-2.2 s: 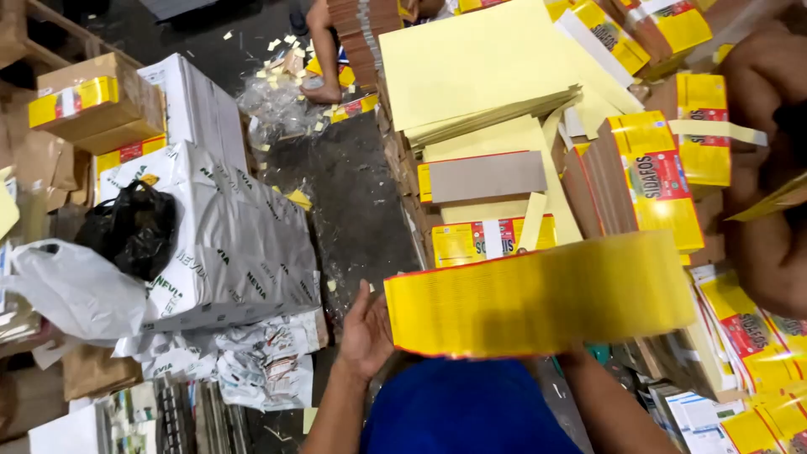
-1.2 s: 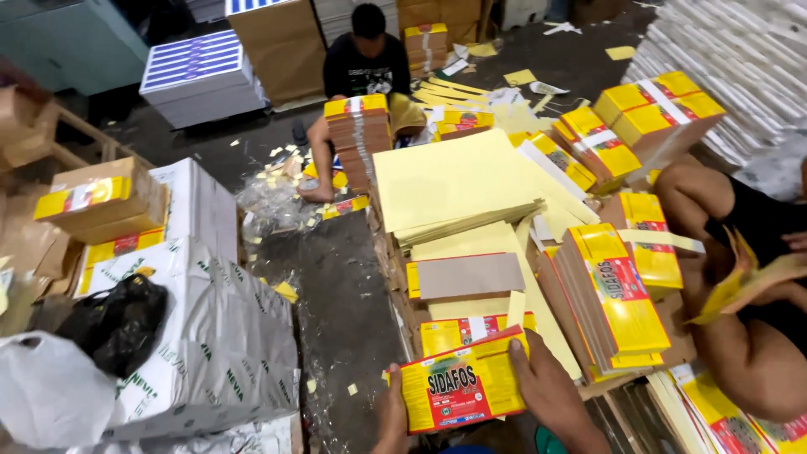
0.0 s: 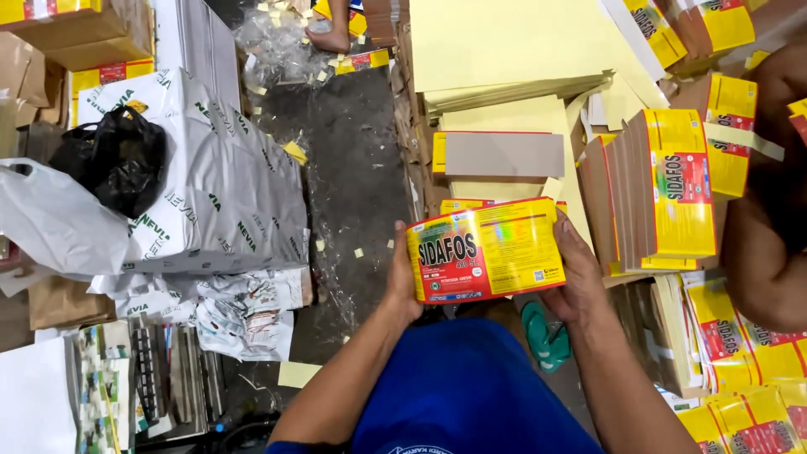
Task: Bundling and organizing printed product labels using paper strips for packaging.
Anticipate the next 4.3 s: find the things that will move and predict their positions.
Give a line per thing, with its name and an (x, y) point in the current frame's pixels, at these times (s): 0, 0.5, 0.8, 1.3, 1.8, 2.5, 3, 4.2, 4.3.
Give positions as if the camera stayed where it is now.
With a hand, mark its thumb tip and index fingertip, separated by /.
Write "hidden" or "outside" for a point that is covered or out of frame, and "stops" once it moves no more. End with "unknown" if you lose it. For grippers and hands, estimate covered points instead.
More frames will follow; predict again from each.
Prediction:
left hand: (395, 224)/(440, 229) (429, 227)/(477, 229) (424, 243)/(458, 244) (436, 250)/(464, 254) (433, 256)/(466, 256) (437, 256)/(469, 256) (439, 254)/(472, 259) (444, 253)/(488, 258) (444, 259)/(485, 265)
right hand: (561, 220)/(531, 207) (571, 221)/(537, 212) (575, 223)/(542, 215) (575, 231)/(539, 221) (571, 244)/(540, 227) (573, 237)/(536, 225) (570, 236)/(535, 225) (574, 242)/(541, 226) (577, 242)/(541, 225)

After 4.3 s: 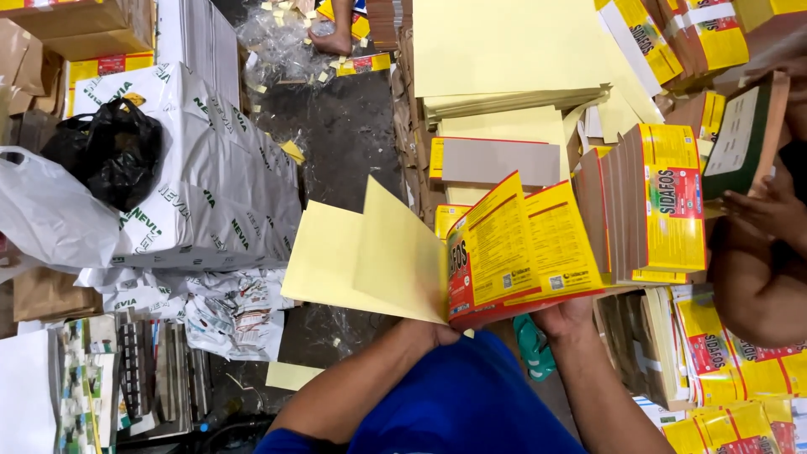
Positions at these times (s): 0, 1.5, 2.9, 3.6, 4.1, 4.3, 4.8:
left hand: (444, 262)/(484, 269) (464, 271)/(491, 287) (451, 263)/(487, 276) (448, 242)/(484, 244) (466, 252)/(498, 261) (468, 256)/(492, 265) (464, 251)/(500, 268)
right hand: (577, 250)/(542, 231) (573, 244)/(537, 226) (578, 245)/(541, 227) (560, 235)/(524, 219) (564, 236)/(524, 216) (569, 235)/(525, 218) (573, 243)/(533, 221)

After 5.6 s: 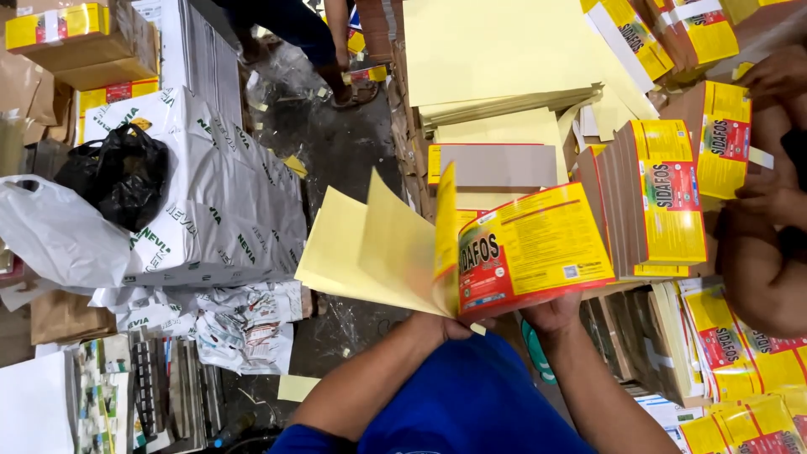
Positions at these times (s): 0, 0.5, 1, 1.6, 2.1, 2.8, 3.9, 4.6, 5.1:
left hand: (470, 257)/(497, 271) (475, 263)/(501, 275) (472, 261)/(499, 273) (473, 264)/(497, 280) (470, 259)/(509, 275) (473, 258)/(516, 278) (482, 268)/(503, 287) (459, 255)/(488, 264) (483, 272)/(503, 290)
right hand: (569, 237)/(535, 215) (568, 240)/(525, 226) (569, 240)/(527, 226) (568, 242)/(526, 228) (575, 248)/(534, 231) (571, 243)/(528, 226) (571, 242)/(532, 231) (572, 244)/(532, 233) (564, 239)/(521, 226)

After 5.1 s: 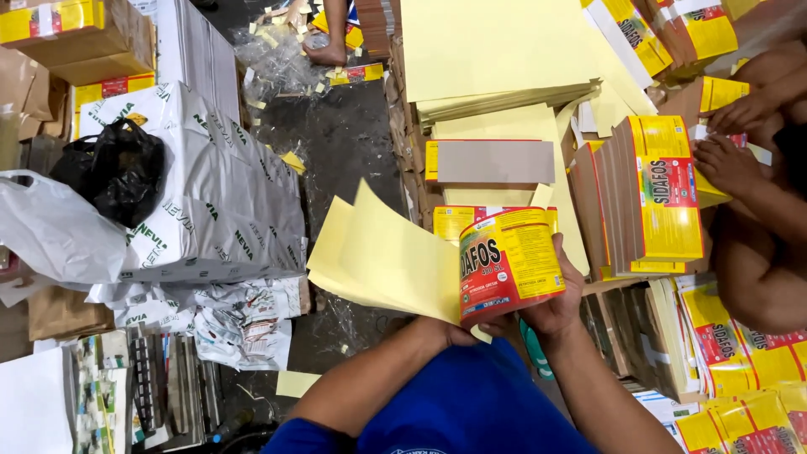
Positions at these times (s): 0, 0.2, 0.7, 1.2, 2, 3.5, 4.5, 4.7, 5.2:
left hand: (480, 269)/(501, 287) (478, 267)/(502, 289) (478, 267)/(498, 287) (472, 266)/(496, 289) (476, 265)/(507, 288) (500, 286)/(503, 304) (489, 273)/(504, 291) (494, 279)/(504, 298) (490, 274)/(507, 291)
right hand: (562, 236)/(518, 223) (562, 244)/(522, 229) (562, 237)/(516, 223) (561, 238)/(517, 225) (565, 239)/(520, 227) (553, 248)/(518, 237) (569, 243)/(528, 232) (569, 249)/(530, 236) (576, 255)/(540, 240)

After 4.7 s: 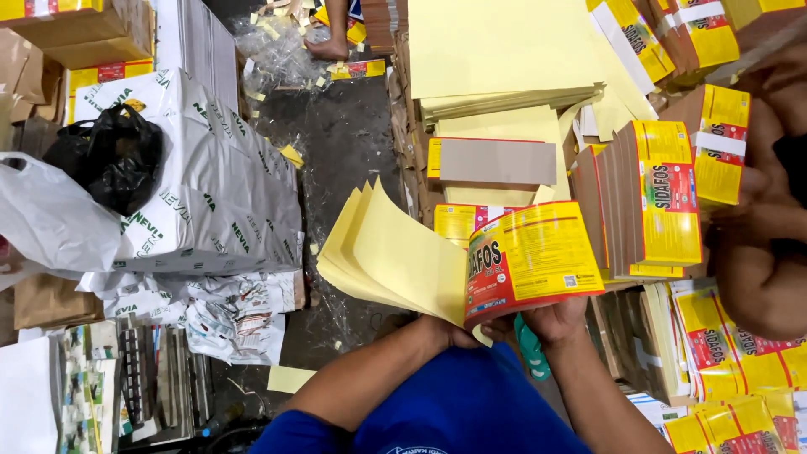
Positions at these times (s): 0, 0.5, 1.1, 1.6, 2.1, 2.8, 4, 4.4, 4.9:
stack of yellow and red SIDAFOS labels: (492, 265) (489, 261) (488, 259) (489, 259) (484, 259) (484, 262) (459, 283) (493, 262) (498, 240)
left hand: (495, 280)/(505, 298) (491, 274)/(509, 292) (494, 276)/(508, 293) (497, 278)/(510, 295) (477, 260)/(502, 276) (459, 245)/(491, 246) (394, 243)/(389, 262) (439, 246)/(434, 247) (449, 228)/(441, 227)
right hand: (572, 252)/(533, 238) (578, 258)/(542, 242) (571, 256)/(540, 241) (570, 256)/(539, 242) (575, 241)/(543, 231) (583, 252)/(551, 236) (534, 278)/(503, 277) (550, 263)/(548, 260) (553, 239)/(558, 237)

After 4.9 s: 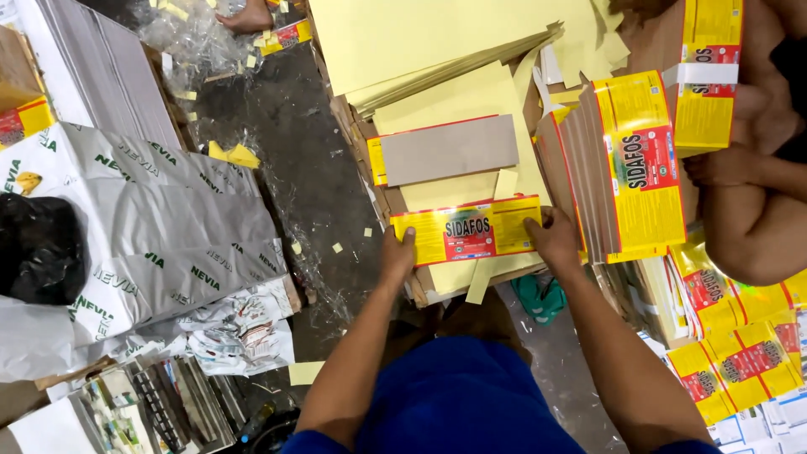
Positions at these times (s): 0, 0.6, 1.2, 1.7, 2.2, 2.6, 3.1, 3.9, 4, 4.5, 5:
stack of yellow and red SIDAFOS labels: (467, 231) (441, 285) (405, 341) (425, 351) (434, 311) (460, 254) (461, 236) stops
pale yellow paper strip: (484, 267) (484, 267) (454, 238) (457, 238) (451, 200) stops
left hand: (410, 228)/(402, 225) (393, 280)/(388, 269) (350, 354)/(348, 337) (364, 361)/(364, 340) (359, 310)/(358, 296) (400, 253)/(393, 250) (406, 250)/(390, 232) (414, 275)/(415, 203) (413, 269)/(419, 204) (409, 268)/(426, 201) (408, 270)/(428, 205)
right hand: (527, 220)/(533, 213) (513, 269)/(509, 261) (457, 281)/(458, 275) (481, 277)/(485, 273) (544, 262)/(483, 271) (513, 243)/(519, 231) (513, 219)/(524, 205) (508, 264)/(482, 188) (515, 266)/(481, 195) (519, 252)/(482, 199) (519, 253)/(482, 199)

